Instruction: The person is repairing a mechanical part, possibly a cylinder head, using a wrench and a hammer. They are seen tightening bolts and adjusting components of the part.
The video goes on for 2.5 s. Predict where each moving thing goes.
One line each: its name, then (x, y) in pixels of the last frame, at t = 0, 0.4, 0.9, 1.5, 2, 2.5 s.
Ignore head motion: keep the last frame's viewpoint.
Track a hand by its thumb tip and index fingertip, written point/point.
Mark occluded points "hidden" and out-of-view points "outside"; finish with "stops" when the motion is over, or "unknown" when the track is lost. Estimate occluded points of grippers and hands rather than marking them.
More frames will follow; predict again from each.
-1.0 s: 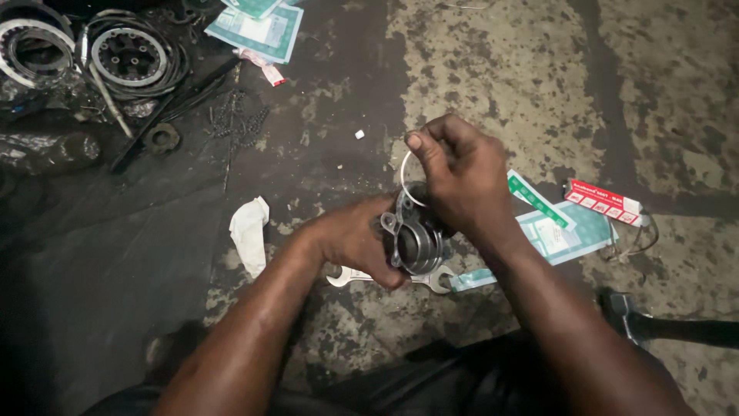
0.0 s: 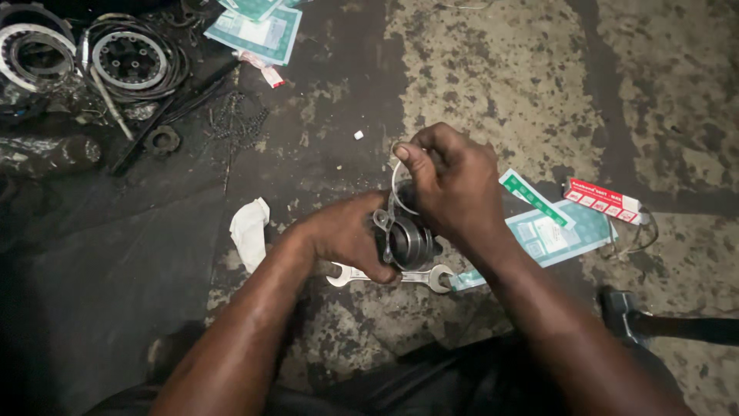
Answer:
round cast metal housing: (406, 235) (402, 232) (381, 203) (380, 188) (374, 179) (378, 187)
thin silver metal ring: (405, 187) (393, 210) hidden hidden hidden hidden
left hand: (387, 280)/(405, 219) (393, 271)/(410, 226) (392, 244)/(386, 188) (386, 221)/(371, 157) (382, 223)/(367, 145) (377, 231)/(374, 150)
right hand: (402, 149)/(415, 154) (390, 171)/(403, 168) (415, 209)/(421, 207) (411, 224)/(401, 203) (432, 247)/(416, 228) (436, 210)/(431, 203)

